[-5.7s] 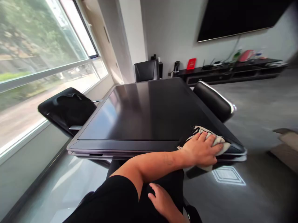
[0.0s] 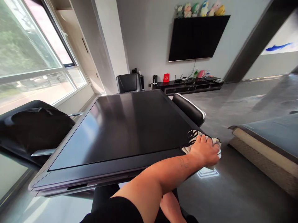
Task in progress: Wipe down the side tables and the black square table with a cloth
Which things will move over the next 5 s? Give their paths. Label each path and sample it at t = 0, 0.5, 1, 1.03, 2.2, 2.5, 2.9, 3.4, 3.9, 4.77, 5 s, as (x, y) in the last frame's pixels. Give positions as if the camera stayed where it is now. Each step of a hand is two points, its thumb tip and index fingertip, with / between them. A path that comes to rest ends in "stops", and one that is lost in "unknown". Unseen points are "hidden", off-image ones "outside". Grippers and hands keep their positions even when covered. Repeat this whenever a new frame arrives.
black and white striped cloth: (200, 144) (141, 155) (70, 168) (72, 168) (94, 167) (96, 166) (133, 159) (149, 157) (97, 165) (157, 155) (128, 162)
left hand: (218, 153)/(215, 146) (149, 168)/(155, 154) (74, 178)/(82, 162) (77, 178)/(86, 163) (91, 183)/(102, 178) (93, 181)/(106, 176) (134, 175)/(145, 168) (153, 173)/(163, 166) (90, 182)/(103, 181) (157, 168)/(169, 163) (125, 174)/(140, 170)

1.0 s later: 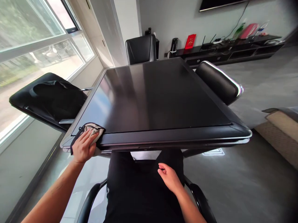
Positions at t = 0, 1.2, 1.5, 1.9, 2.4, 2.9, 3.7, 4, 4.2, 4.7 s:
black and white striped cloth: (89, 135) (108, 136) (109, 136) (144, 134) (160, 133) (110, 135) (169, 133) (139, 135) (121, 136) (171, 132)
left hand: (95, 143)/(101, 132) (107, 148)/(115, 146) (108, 147)/(118, 145) (144, 147)/(155, 142) (163, 148)/(174, 143) (106, 148)/(116, 148) (168, 144)/(182, 141) (136, 145)/(151, 143) (117, 148)/(131, 144) (169, 142)/(184, 141)

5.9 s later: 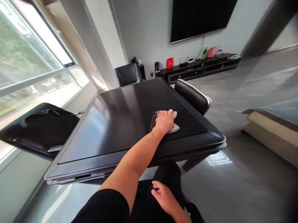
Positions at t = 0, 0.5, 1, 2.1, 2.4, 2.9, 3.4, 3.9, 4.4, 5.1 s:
black and white striped cloth: (165, 121) (90, 139) (64, 158) (142, 143) (124, 147) (54, 175) (67, 170) (65, 171) (58, 175) (58, 174)
left hand: (173, 117)/(174, 114) (95, 132)/(96, 130) (68, 149)/(68, 148) (152, 146)/(151, 134) (131, 148)/(132, 138) (51, 168)/(54, 164) (76, 167)/(78, 163) (77, 164)/(79, 164) (61, 165)/(63, 166) (61, 165)/(64, 166)

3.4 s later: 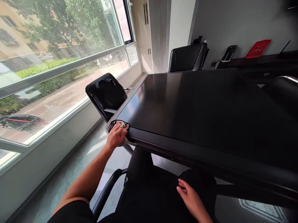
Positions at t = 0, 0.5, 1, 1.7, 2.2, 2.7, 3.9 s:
black and white striped cloth: (119, 129) (118, 129) (113, 130) (113, 129) (116, 130) (128, 132) (109, 128)
left hand: (125, 130)/(125, 128) (126, 129)/(126, 129) (115, 124)/(116, 125) (116, 124)/(116, 126) (123, 131)/(124, 130) (134, 136)/(135, 134) (111, 123)/(112, 122)

